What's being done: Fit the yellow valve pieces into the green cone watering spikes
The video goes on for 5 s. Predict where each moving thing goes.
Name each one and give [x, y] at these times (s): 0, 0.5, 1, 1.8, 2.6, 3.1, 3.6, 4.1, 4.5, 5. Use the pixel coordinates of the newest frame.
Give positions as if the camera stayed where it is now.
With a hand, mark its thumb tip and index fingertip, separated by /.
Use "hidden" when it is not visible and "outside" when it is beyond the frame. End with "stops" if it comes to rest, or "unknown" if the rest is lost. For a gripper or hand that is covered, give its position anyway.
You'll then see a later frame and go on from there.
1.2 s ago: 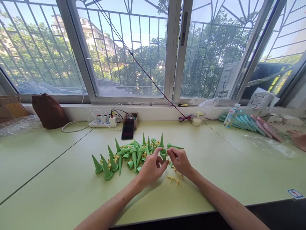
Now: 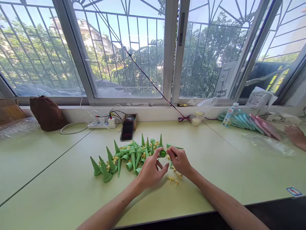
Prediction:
left hand: [167, 165]/[165, 150] [167, 164]/[165, 150] [168, 163]/[168, 154] [168, 162]/[168, 155] [167, 161]/[168, 156] [166, 157]/[169, 152] [167, 158]/[168, 151] [167, 158]/[167, 152] stops

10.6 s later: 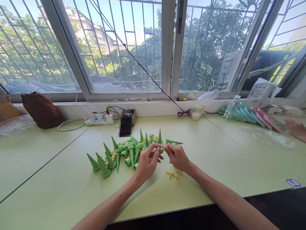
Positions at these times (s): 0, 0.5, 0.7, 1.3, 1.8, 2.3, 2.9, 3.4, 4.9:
left hand: [160, 148]/[163, 148] [160, 146]/[162, 150] [160, 147]/[161, 149] [162, 150]/[162, 148] [163, 152]/[163, 148] [164, 155]/[165, 147] [163, 154]/[166, 149] [163, 155]/[166, 148] [161, 153]/[164, 146]
right hand: [165, 148]/[170, 156] [165, 149]/[170, 156] [164, 149]/[169, 156] [165, 148]/[167, 155] [166, 147]/[165, 153] [164, 149]/[162, 151] [164, 149]/[162, 151] [164, 149]/[163, 152] [165, 147]/[163, 145]

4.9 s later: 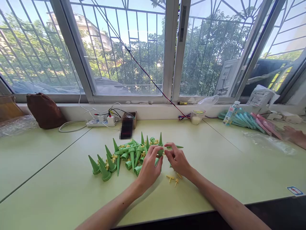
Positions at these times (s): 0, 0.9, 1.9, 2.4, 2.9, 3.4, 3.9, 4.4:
right hand: [166, 151]/[164, 149] [164, 151]/[166, 158] [167, 151]/[166, 158] [168, 150]/[167, 156] [168, 150]/[168, 157] [168, 150]/[171, 157] stops

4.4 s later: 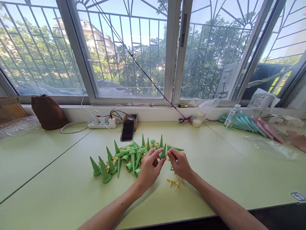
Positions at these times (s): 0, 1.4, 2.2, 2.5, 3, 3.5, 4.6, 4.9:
left hand: [164, 158]/[165, 151] [163, 156]/[164, 151] [163, 159]/[163, 155] [162, 163]/[165, 162] [162, 162]/[166, 155] stops
right hand: [168, 153]/[172, 160] [166, 155]/[169, 163] [166, 156]/[171, 163] [164, 160]/[166, 166] [164, 159]/[166, 165] [164, 159]/[165, 165] [164, 159]/[163, 165] [164, 160]/[162, 165]

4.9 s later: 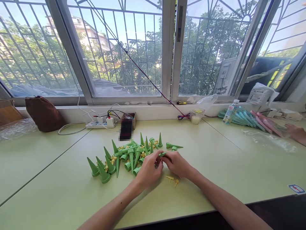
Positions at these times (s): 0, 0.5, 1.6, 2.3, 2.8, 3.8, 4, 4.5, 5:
left hand: [161, 161]/[166, 155] [161, 161]/[166, 153] [161, 161]/[166, 153] [161, 164]/[166, 161] stops

